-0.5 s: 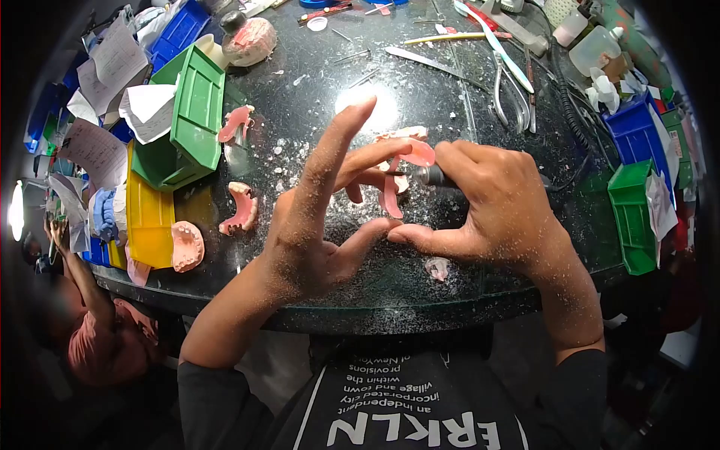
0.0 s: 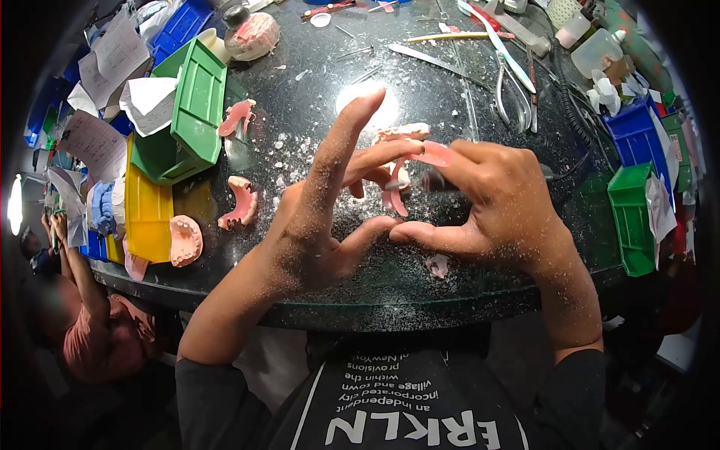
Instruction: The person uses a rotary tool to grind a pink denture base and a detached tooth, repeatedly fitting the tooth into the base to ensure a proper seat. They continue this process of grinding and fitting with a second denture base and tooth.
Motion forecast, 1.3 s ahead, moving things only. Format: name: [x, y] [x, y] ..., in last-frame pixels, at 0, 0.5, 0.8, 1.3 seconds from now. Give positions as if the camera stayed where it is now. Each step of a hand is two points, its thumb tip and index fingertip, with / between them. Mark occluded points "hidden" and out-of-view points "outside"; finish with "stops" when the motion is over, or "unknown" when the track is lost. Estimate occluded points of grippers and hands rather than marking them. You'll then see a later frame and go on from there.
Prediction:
left hand: [394, 222]/[366, 90] [402, 224]/[339, 73] stops
right hand: [402, 233]/[435, 168] [400, 234]/[451, 181] [400, 229]/[445, 172] [401, 234]/[451, 182]

